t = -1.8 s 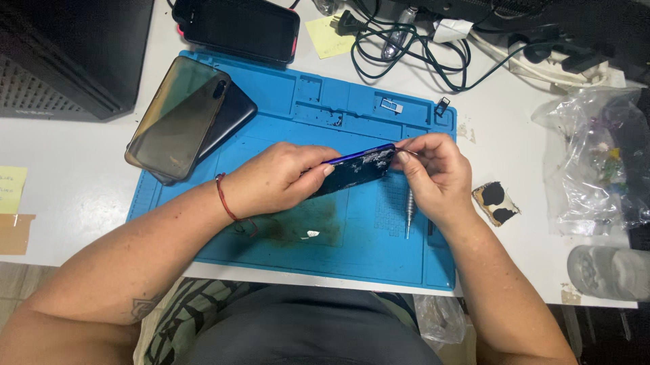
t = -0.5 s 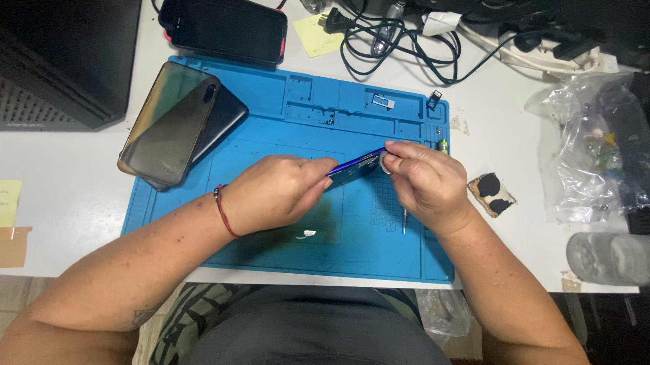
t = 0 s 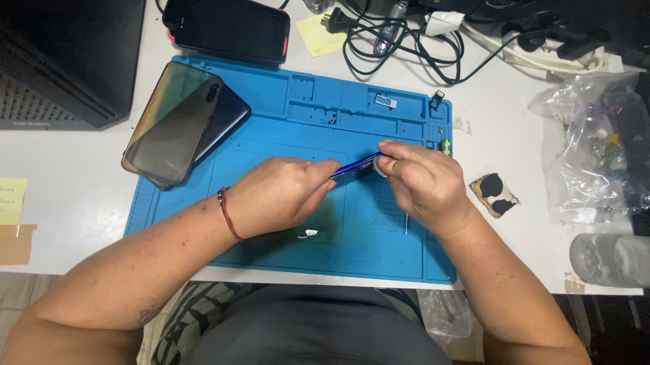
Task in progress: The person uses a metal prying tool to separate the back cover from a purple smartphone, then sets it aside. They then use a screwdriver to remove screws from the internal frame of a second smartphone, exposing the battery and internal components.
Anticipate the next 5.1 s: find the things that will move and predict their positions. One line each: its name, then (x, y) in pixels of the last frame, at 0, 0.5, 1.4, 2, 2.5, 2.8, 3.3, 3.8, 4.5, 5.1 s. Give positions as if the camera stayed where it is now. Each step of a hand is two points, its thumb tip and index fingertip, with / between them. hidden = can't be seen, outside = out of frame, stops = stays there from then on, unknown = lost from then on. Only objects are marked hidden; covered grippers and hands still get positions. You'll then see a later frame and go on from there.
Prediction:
purple smartphone with cracked screen: (338, 174) (340, 176) (346, 160) (334, 148) (342, 174) (342, 175) (343, 174) (344, 174) (347, 181) (345, 185)
small flat metal prying tool: (379, 165) (378, 165) hidden hidden (374, 180) (375, 180) (375, 181) (373, 184) (365, 187) (361, 183)
left hand: (328, 186)/(340, 166) (329, 189)/(341, 168) (319, 158)/(341, 146) (325, 152)/(328, 118) (325, 180)/(334, 158) (324, 177)/(333, 166) (334, 177)/(338, 170) (334, 176)/(338, 169) (340, 188)/(348, 178) (341, 194)/(355, 178)
right hand: (379, 159)/(382, 167) (379, 158)/(382, 164) (394, 154)/(397, 149) (378, 171)/(391, 165) (369, 175)/(377, 176) (383, 174)/(379, 169) (382, 184)/(381, 180) (376, 188)/(379, 187) (368, 178)/(369, 182) (368, 179)/(371, 182)

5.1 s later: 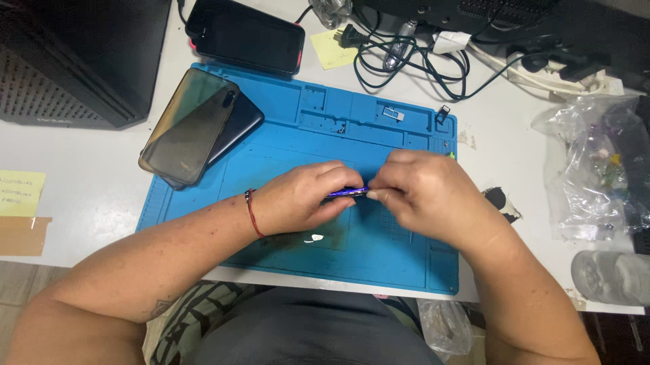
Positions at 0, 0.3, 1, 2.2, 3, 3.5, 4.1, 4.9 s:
purple smartphone with cracked screen: (353, 193) (351, 185) (347, 190) (362, 187) (371, 183) (373, 187) (368, 181) (364, 186)
small flat metal prying tool: (369, 191) (363, 184) hidden hidden (386, 192) stops
left hand: (349, 201)/(362, 187) (351, 193)/(350, 179) (345, 200)/(349, 190) (348, 198)/(359, 188) (347, 196)/(359, 187) (347, 200)/(359, 192) (345, 194)/(361, 185) (344, 202)/(359, 196)
right hand: (376, 187)/(379, 191) (363, 182)/(363, 186) (372, 187)/(364, 185) (373, 181)/(373, 183) (394, 194)/(390, 186) (412, 192)/(407, 185) (401, 188)/(393, 177) (396, 173)/(391, 169)

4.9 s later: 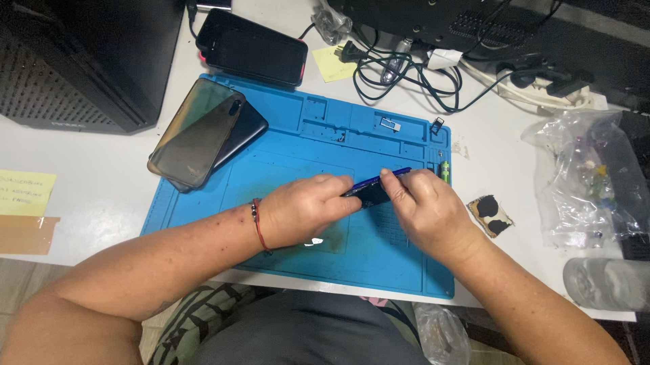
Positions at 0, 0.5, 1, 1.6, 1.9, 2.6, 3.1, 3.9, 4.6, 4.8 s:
purple smartphone with cracked screen: (364, 192) (371, 183) (364, 187) (372, 178) (375, 178) (376, 180) (375, 181) (371, 177) (358, 177) (357, 178)
small flat metal prying tool: (384, 193) (382, 193) (382, 190) (383, 186) (384, 184) (398, 188) (392, 188) (400, 184) (408, 181) (408, 184)
left hand: (344, 207)/(358, 202) (343, 193)/(366, 181) (353, 192)/(361, 181) (358, 183)/(363, 180) (359, 185)/(367, 180) (358, 185)/(367, 180) (360, 188)/(366, 183) (366, 185)/(376, 179) (378, 180)/(387, 173) (378, 181)/(388, 175)
right hand: (394, 180)/(389, 176) (385, 188)/(375, 172) (385, 188)/(382, 181) (382, 176)/(379, 175) (390, 187)/(388, 182) (403, 192)/(400, 187) (401, 186)/(400, 184) (398, 171)/(395, 172) (416, 181)/(415, 178) (413, 186)/(415, 182)

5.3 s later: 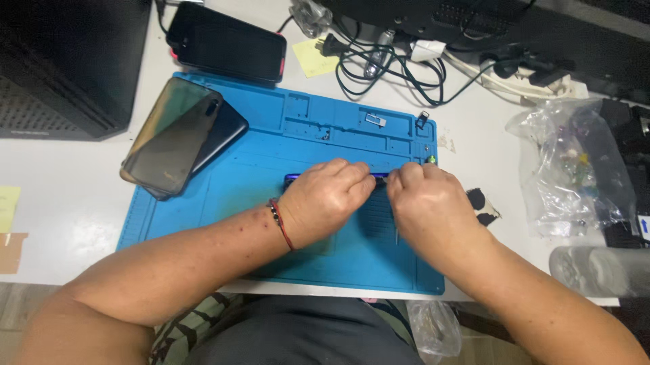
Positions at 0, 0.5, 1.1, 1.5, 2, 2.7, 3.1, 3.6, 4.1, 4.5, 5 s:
purple smartphone with cracked screen: (340, 181) (340, 182) (346, 182) (345, 181) (345, 179) (346, 177) (378, 182) (365, 184) (367, 184) (366, 193) (366, 205)
small flat metal prying tool: (393, 182) (391, 181) (408, 186) (401, 182) (401, 182) (405, 182) (423, 171) (394, 165) (404, 181) (402, 193) (397, 203)
left hand: (365, 185)/(372, 179) (367, 189)/(380, 182) (369, 190)/(386, 181) (368, 186)/(383, 181) (367, 185)/(382, 178) (368, 180)/(384, 173) (374, 175)/(392, 160) (365, 175)/(383, 153) (367, 184)/(386, 159) (376, 196)/(389, 174) (378, 216)/(382, 189)
right hand: (402, 188)/(400, 181) (401, 179)/(394, 174) (409, 194)/(406, 180) (409, 186)/(401, 179) (406, 186)/(404, 183) (405, 188)/(401, 182) (423, 173)/(416, 166) (401, 169)/(395, 152) (409, 182)/(405, 169) (411, 198)/(409, 189) (402, 199)/(400, 196)

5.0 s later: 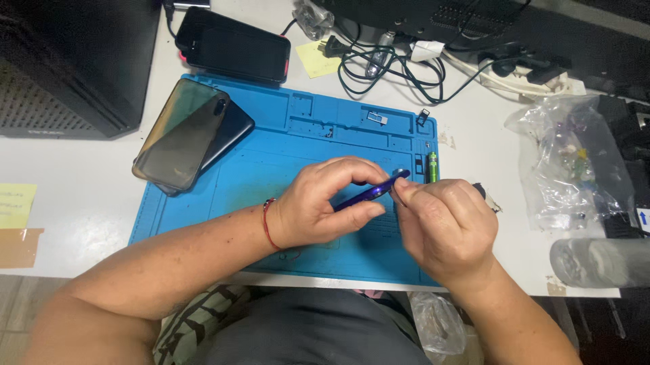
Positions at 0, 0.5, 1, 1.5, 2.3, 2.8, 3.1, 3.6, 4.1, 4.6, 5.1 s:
purple smartphone with cracked screen: (366, 195) (347, 189) (372, 185) (377, 180) (377, 180) (375, 181) (375, 181) (374, 175) (370, 168) (368, 171) (365, 178)
small flat metal prying tool: (396, 194) (380, 189) (391, 185) (400, 181) (399, 181) (399, 182) (400, 181) (398, 176) (396, 172) (393, 167) (388, 170)
left hand: (378, 205)/(381, 180) (365, 186)/(374, 180) (364, 203)/(366, 191) (366, 202)/(368, 186) (365, 199)/(374, 185) (364, 199)/(373, 185) (365, 200)/(375, 186) (361, 196)/(368, 182) (361, 193)/(366, 175) (359, 182)/(367, 166) (350, 175)/(360, 167)
right hand: (402, 190)/(399, 186) (385, 192)/(381, 186) (393, 188)/(390, 174) (406, 186)/(405, 179) (411, 185)/(406, 176) (410, 185)/(405, 178) (411, 184)/(407, 175) (405, 177)/(400, 165) (392, 169)/(387, 151) (401, 169)/(389, 163) (392, 163)/(390, 169)

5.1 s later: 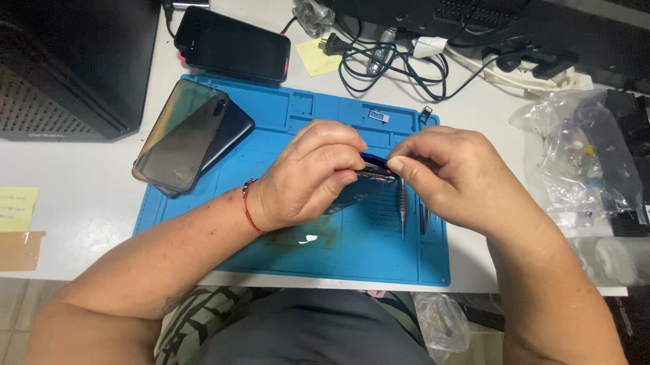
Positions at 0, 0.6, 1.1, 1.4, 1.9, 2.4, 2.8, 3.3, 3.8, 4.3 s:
purple smartphone with cracked screen: (366, 177) (365, 174) (355, 178) (347, 178) (338, 178) (340, 182) (342, 180) (350, 173) stops
small flat metal prying tool: (388, 169) (383, 174) (364, 191) (355, 199) (343, 209) hidden hidden hidden hidden (381, 190)
left hand: (350, 175)/(360, 166) (354, 168)/(354, 161) (347, 162)/(342, 157) (354, 165)/(334, 159) (343, 157)/(320, 161) (346, 168)/(327, 165) (347, 170)/(330, 165) (355, 189)/(330, 177) (352, 190)/(326, 173) (370, 206)/(342, 192)
right hand: (393, 162)/(391, 167) (386, 175)/(377, 156) (353, 197)/(360, 202) (340, 209)/(350, 218) (346, 213)/(351, 220) (374, 180)/(384, 156) (355, 186)/(346, 193) (354, 186)/(370, 206) (350, 207)/(355, 211) (336, 207)/(339, 206)

